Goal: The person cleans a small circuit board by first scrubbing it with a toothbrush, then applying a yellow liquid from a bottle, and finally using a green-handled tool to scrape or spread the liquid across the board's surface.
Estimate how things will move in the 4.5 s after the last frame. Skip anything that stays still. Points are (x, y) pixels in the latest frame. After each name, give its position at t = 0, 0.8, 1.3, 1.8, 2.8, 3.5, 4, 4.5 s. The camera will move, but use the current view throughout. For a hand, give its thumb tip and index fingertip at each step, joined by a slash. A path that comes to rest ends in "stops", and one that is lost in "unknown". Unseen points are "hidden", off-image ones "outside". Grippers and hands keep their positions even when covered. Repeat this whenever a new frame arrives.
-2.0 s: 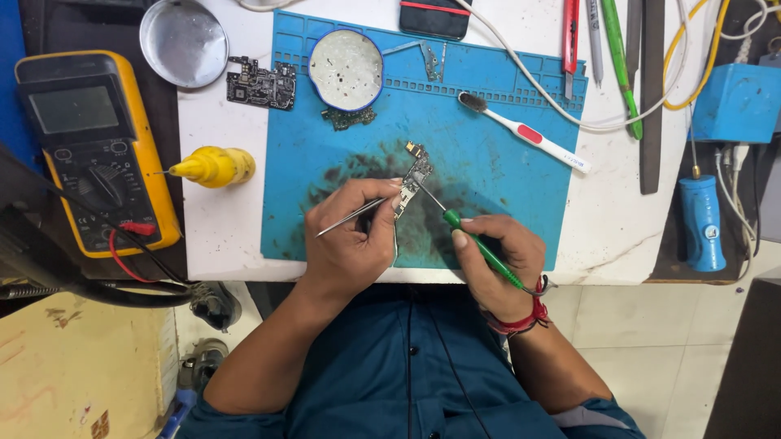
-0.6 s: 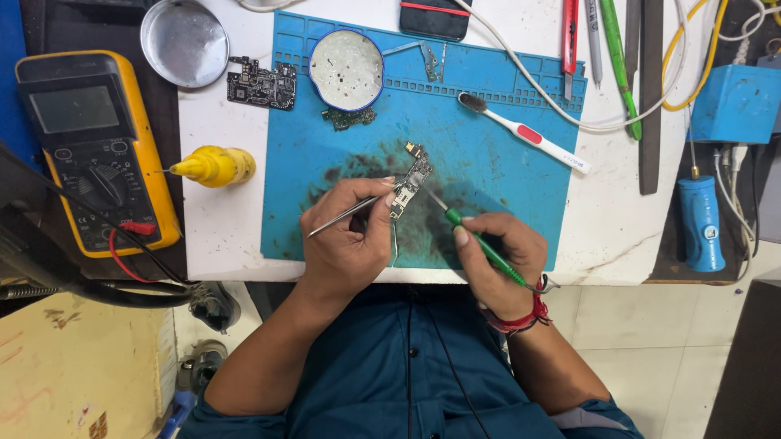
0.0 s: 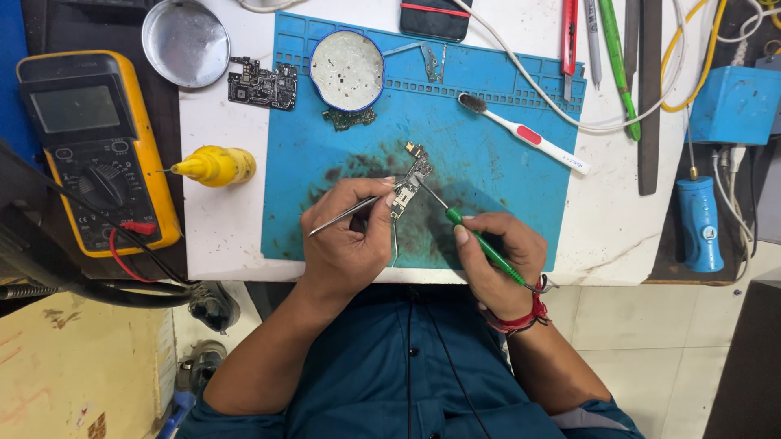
narrow black circuit board: (412, 179) (412, 179) (412, 179) (412, 179) (412, 179) (402, 200) (412, 179) (412, 179)
green-handled tool: (480, 241) (477, 240) (477, 240) (477, 243) (481, 245) (432, 195) (481, 198) (483, 243)
metal tweezers: (350, 211) (348, 211) (349, 211) (350, 211) (349, 211) (325, 206) (338, 210) (359, 212)
left hand: (387, 193)/(385, 185) (387, 193)/(384, 185) (387, 192)/(384, 187) (386, 193)/(384, 185) (386, 191)/(383, 185) (363, 192)/(350, 182) (379, 195)/(373, 188) (395, 200)/(392, 192)
right hand: (465, 228)/(468, 222) (462, 229)/(466, 220) (461, 231)/(465, 222) (460, 231)/(466, 224) (464, 234)/(467, 230) (434, 204)/(411, 171) (460, 208)/(481, 166) (466, 234)/(472, 228)

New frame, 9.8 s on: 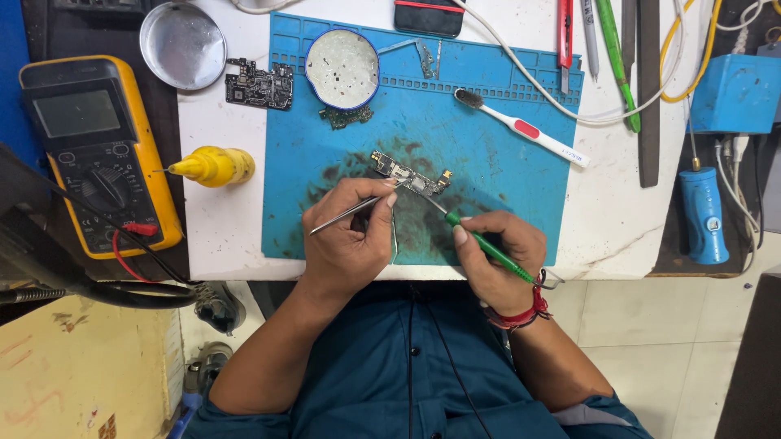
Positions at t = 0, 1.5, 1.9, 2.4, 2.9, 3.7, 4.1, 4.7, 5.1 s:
green-handled tool: (481, 241) (487, 238) (488, 239) (489, 242) (468, 215) (450, 220) (468, 213) (476, 235) (475, 237)
metal tweezers: (353, 211) (351, 210) (352, 210) (351, 211) (351, 209) (344, 217) stops
left hand: (388, 194)/(385, 189) (389, 193)/(384, 187) (388, 194)/(383, 188) (388, 194)/(383, 188) (386, 195)/(381, 187) (378, 202)/(370, 194) (376, 202)/(371, 198) stops
right hand: (462, 227)/(465, 221) (469, 226)/(474, 222) (470, 227)/(477, 224) (468, 230)/(476, 228) (460, 217)/(449, 188) (426, 220)/(428, 195) (454, 225)/(463, 182) (452, 224)/(457, 219) (451, 226)/(456, 219)

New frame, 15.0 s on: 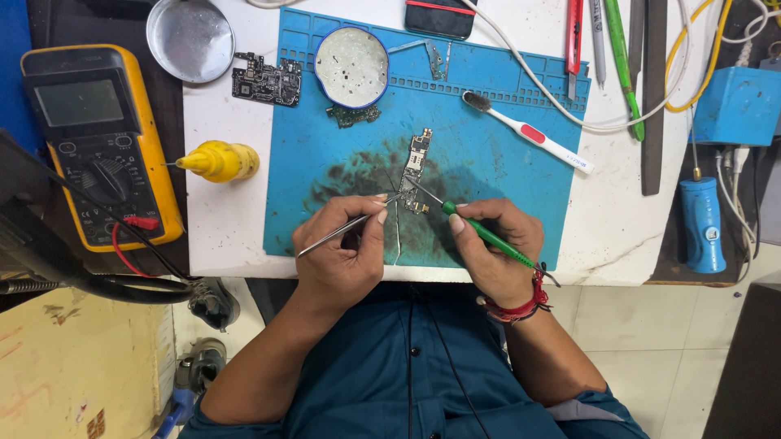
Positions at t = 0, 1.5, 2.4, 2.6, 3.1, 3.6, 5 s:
narrow black circuit board: (412, 172) (412, 172) (412, 172) (412, 172) (389, 188) (432, 194) (441, 175)
green-handled tool: (480, 229) (479, 233) (479, 234) (483, 225) (404, 209) (466, 197) (496, 223)
metal tweezers: (347, 227) (346, 226) (345, 227) (347, 229) (304, 258) (332, 235) (362, 217)
left hand: (378, 212)/(373, 209) (379, 210)/(374, 206) (379, 212)/(374, 207) (380, 212)/(378, 204) (343, 236)/(329, 229) (370, 222)/(356, 211) (395, 197)/(395, 186)
right hand: (457, 219)/(461, 211) (458, 219)/(460, 214) (456, 222)/(459, 215) (462, 217)/(460, 202) (404, 216)/(375, 185) (461, 204)/(449, 167) (476, 212)/(480, 206)

